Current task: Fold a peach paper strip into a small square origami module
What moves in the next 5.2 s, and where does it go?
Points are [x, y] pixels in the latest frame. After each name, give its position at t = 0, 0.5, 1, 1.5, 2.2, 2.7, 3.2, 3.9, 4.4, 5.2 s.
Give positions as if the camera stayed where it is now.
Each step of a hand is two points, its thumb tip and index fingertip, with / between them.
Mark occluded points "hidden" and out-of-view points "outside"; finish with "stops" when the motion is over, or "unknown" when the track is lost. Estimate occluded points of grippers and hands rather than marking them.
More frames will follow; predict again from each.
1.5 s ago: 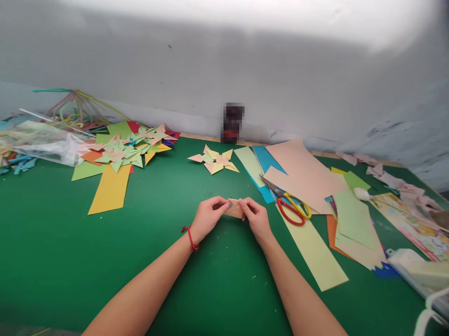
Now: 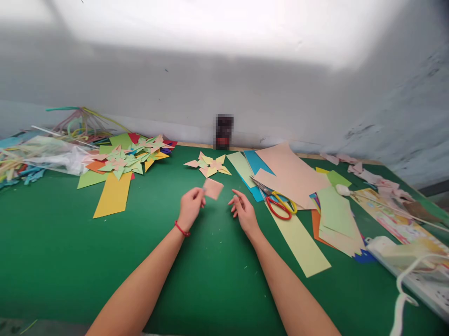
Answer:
small folded peach paper square: [213, 189] [196, 184] stops
large pale yellow paper sheet: hidden hidden hidden hidden hidden hidden hidden [280, 161] [260, 171] [221, 207]
scissors with red and yellow handles: [274, 199] [274, 199] [274, 199] [274, 199] [282, 198] [281, 209] stops
large peach paper sheet: [291, 170] [291, 170] [291, 170] [291, 170] [291, 170] [293, 173] [298, 174] [307, 177] [297, 176] [292, 182]
peach paper strip: [284, 189] [284, 189] [287, 185] [282, 182] [292, 183] hidden hidden hidden hidden [308, 218]
left hand: [205, 191]/[206, 201] [230, 219]/[227, 226] [228, 216]/[220, 225] [233, 204]/[227, 213] [288, 215]/[288, 202] [281, 170]/[277, 171] [279, 171]/[276, 172] [286, 171]/[284, 175] [249, 161]/[248, 162] [203, 194]/[205, 186]
right hand: [235, 199]/[231, 192] [233, 202]/[227, 202] [272, 197]/[264, 190] [301, 193]/[296, 192] [305, 194]/[298, 186] [291, 199]/[294, 192] [290, 195]/[294, 186] [294, 192]/[291, 182] [290, 197]/[287, 202] [246, 238]/[236, 237]

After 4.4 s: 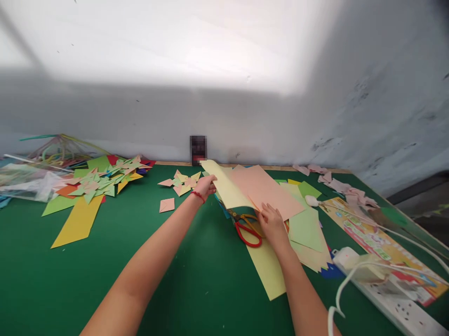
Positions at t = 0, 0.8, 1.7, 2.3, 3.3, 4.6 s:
large pale yellow paper sheet: [229, 189] [186, 229] [207, 232] [210, 234] [208, 237] [209, 238]
left hand: [217, 179]/[216, 181] [169, 216]/[175, 206] [177, 281]/[191, 256] [175, 248]/[181, 231] [190, 267]/[195, 242] [190, 254]/[199, 235]
right hand: [258, 213]/[257, 218] [207, 261]/[197, 260] [213, 273]/[202, 273] [207, 231]/[218, 237] [209, 221]/[216, 229] [209, 220]/[217, 228]

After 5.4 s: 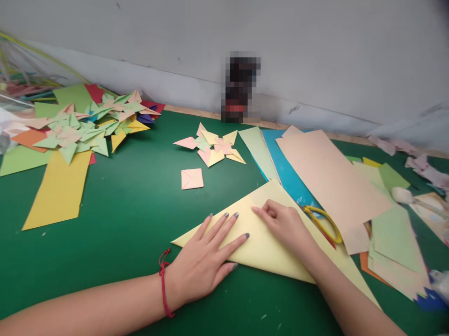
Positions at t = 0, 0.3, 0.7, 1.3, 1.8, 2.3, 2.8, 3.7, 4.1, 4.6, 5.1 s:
left hand: [234, 263]/[248, 236] [219, 289]/[232, 250] [201, 299]/[214, 258] [201, 301]/[214, 257] [201, 296]/[215, 257] unknown

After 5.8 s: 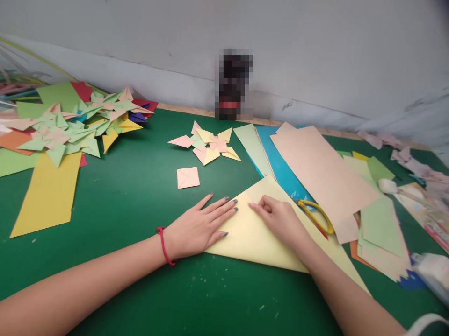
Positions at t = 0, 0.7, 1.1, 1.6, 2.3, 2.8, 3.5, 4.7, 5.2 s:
large pale yellow paper sheet: [254, 231] [249, 227] [271, 223] [264, 223] [265, 225] [258, 224] [253, 222] [263, 221] [258, 224]
scissors with red and yellow handles: [315, 216] [315, 216] [315, 216] [315, 216] [315, 216] [315, 216] [315, 216] [345, 188] [339, 207]
right hand: [253, 202]/[264, 215] [257, 205]/[252, 191] [229, 218]/[222, 195] [311, 254]/[300, 223] [247, 203]/[243, 189] [249, 205]/[245, 190] [271, 216]/[260, 200] [368, 200]/[364, 182] [286, 212]/[280, 195]

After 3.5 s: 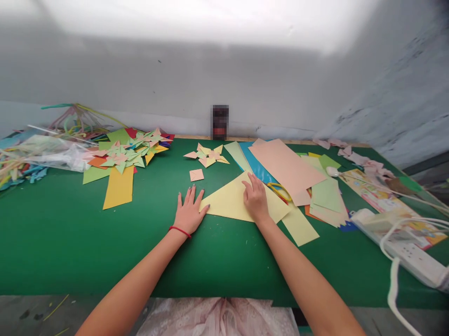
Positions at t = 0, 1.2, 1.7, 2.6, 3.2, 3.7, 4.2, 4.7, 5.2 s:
scissors with red and yellow handles: [279, 192] [291, 170] [291, 183] stops
right hand: [248, 190]/[242, 182] [300, 174]/[298, 165] [253, 184]/[251, 177] [245, 196]/[245, 185] [245, 196]/[245, 186] [237, 195]/[236, 184] [248, 188]/[246, 181] [255, 189]/[252, 183] [253, 179]/[250, 173]

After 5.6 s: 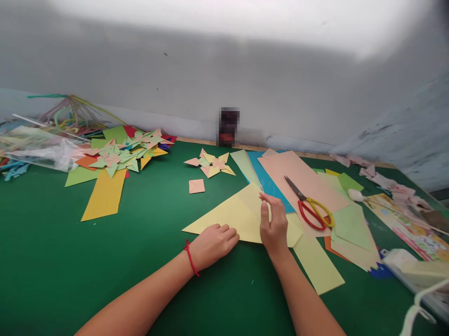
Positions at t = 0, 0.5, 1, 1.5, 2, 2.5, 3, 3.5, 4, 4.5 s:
large pale yellow paper sheet: [246, 217] [251, 187] [250, 187] [245, 195] [240, 200] stops
left hand: [233, 241]/[235, 242] [225, 227]/[233, 221] [215, 201]/[219, 196] [215, 203]/[222, 203] [211, 200]/[216, 197] [210, 199]/[216, 197] stops
right hand: [266, 206]/[260, 196] [235, 222]/[234, 207] [254, 206]/[249, 199] [251, 208]/[251, 201] [249, 210]/[249, 216] [249, 212]/[248, 217] [247, 210]/[245, 217] [247, 211]/[246, 216] [268, 199]/[268, 212] [278, 199]/[269, 205]

